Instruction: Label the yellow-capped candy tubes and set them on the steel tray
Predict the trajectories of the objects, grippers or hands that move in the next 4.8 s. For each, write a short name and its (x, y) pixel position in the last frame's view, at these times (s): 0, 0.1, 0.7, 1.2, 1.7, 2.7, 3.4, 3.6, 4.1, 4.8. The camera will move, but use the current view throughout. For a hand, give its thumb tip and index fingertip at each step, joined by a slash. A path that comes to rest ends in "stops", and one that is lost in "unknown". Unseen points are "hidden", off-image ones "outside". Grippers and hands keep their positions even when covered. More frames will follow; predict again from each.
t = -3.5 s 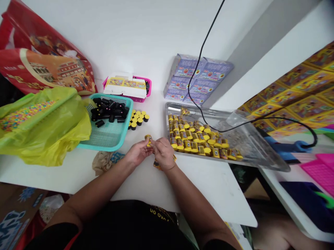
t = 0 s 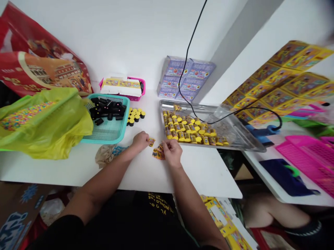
yellow-capped candy tube: hidden hidden hidden hidden (132, 121) (152, 140) (147, 142) (146, 142) (143, 139) (141, 138)
yellow printed label: (151, 142) (152, 142) (157, 136) (150, 138) (129, 145) (154, 136) (146, 144) (145, 145) (142, 142) (140, 137)
left hand: (151, 142)/(148, 142) (152, 143)/(149, 143) (145, 145)/(142, 146) (140, 149)/(136, 145) (133, 145)/(133, 149) (151, 145)/(149, 146) (147, 138)/(147, 141) (146, 138)/(147, 142) (142, 135)/(145, 138) (138, 133)/(139, 134)
right hand: (164, 141)/(164, 144) (160, 142)/(161, 142) (160, 134)/(162, 136) (152, 136)/(154, 140) (132, 124)/(133, 120) (152, 135)/(155, 134) (146, 137)/(151, 137) (146, 137)/(150, 137) (143, 140)/(145, 138) (141, 142)/(140, 134)

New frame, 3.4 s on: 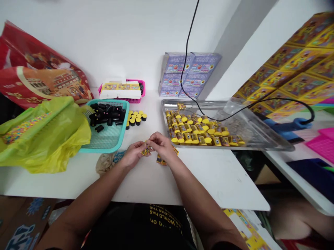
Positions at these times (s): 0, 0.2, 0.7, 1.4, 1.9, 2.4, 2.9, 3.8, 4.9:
yellow-capped candy tube: (148, 148) (147, 149) (144, 145) (142, 144) stops
yellow printed label: (147, 151) (146, 152) (142, 149) (140, 143) (141, 140) stops
left hand: (148, 144)/(148, 147) (146, 144)/(148, 148) (142, 141)/(146, 144) (139, 139)/(140, 140) stops
right hand: (147, 143)/(152, 143) (146, 143)/(151, 143) (143, 147)/(145, 144) (141, 148)/(140, 140) (143, 147)/(140, 140) stops

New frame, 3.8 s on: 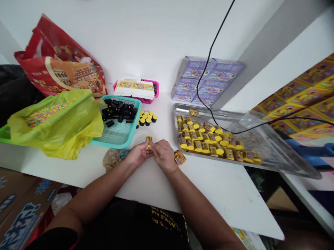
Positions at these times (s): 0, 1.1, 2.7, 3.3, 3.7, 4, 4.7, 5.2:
left hand: (149, 138)/(152, 143) (148, 138)/(150, 141) (158, 148)/(156, 151) (159, 149)/(156, 154) (153, 148)/(148, 149) (152, 149)/(149, 150) (177, 154)/(174, 154) (153, 134)/(144, 123)
right hand: (152, 147)/(147, 143) (152, 146)/(149, 142) (256, 139)/(266, 142) unknown

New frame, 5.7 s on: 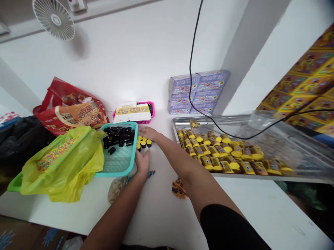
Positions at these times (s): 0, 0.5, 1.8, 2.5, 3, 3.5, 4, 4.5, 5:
yellow-capped candy tube: hidden hidden hidden hidden (165, 169) (167, 167) (166, 184) (164, 181) (161, 184)
yellow printed label: hidden hidden hidden (182, 185) (170, 183) (158, 183) (161, 178) (162, 183) (159, 188)
bunch of yellow-capped black tubes: (143, 142) (148, 151) (161, 158) stops
left hand: (148, 149)/(141, 141) (155, 156)/(144, 147) (179, 187)/(170, 184) (181, 183)/(176, 187) (169, 183)/(166, 191) (162, 186)/(156, 187) (165, 191)/(159, 189) (166, 191)/(163, 187) (165, 190)/(162, 185)
right hand: (138, 135)/(140, 133) (142, 145)/(144, 142) (198, 188)/(197, 191) (187, 190)/(188, 181) (177, 183)/(176, 184) (166, 169)/(166, 162) (166, 180)/(169, 173) (164, 181)/(168, 174) (161, 184)/(167, 180)

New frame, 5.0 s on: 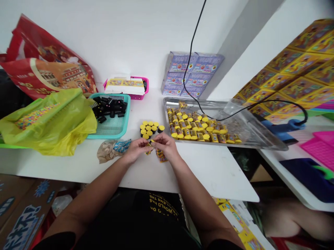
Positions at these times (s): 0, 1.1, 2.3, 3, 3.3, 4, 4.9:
yellow printed label: (149, 147) (148, 147) (146, 139) (145, 139) (145, 139) (145, 141) (148, 139)
left hand: (153, 148)/(150, 146) (146, 140)/(148, 140) (145, 138)/(147, 141) (145, 138)/(146, 138) (145, 137)/(147, 139) (146, 140)/(147, 141) (147, 140)/(146, 142)
right hand: (151, 143)/(156, 141) (148, 147)/(149, 139) (149, 145)/(146, 140) (149, 145)/(146, 138) (150, 145)/(146, 140) (150, 146)/(146, 142) (151, 145)/(148, 143)

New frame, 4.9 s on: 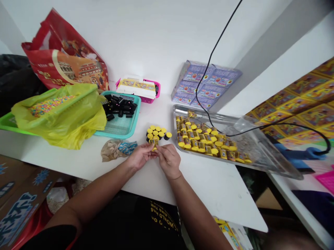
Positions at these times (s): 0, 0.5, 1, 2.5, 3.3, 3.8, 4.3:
left hand: (154, 145)/(153, 147) (152, 141)/(154, 144) (153, 143)/(154, 145) (164, 157)/(161, 159) (167, 163)/(163, 160) (159, 156)/(155, 159) (137, 154)/(137, 152)
right hand: (158, 150)/(155, 148) (157, 150)/(154, 144) (158, 150)/(157, 144) (197, 114)/(200, 114) (181, 150)/(182, 154) (170, 161)/(173, 164) (181, 157)/(182, 163)

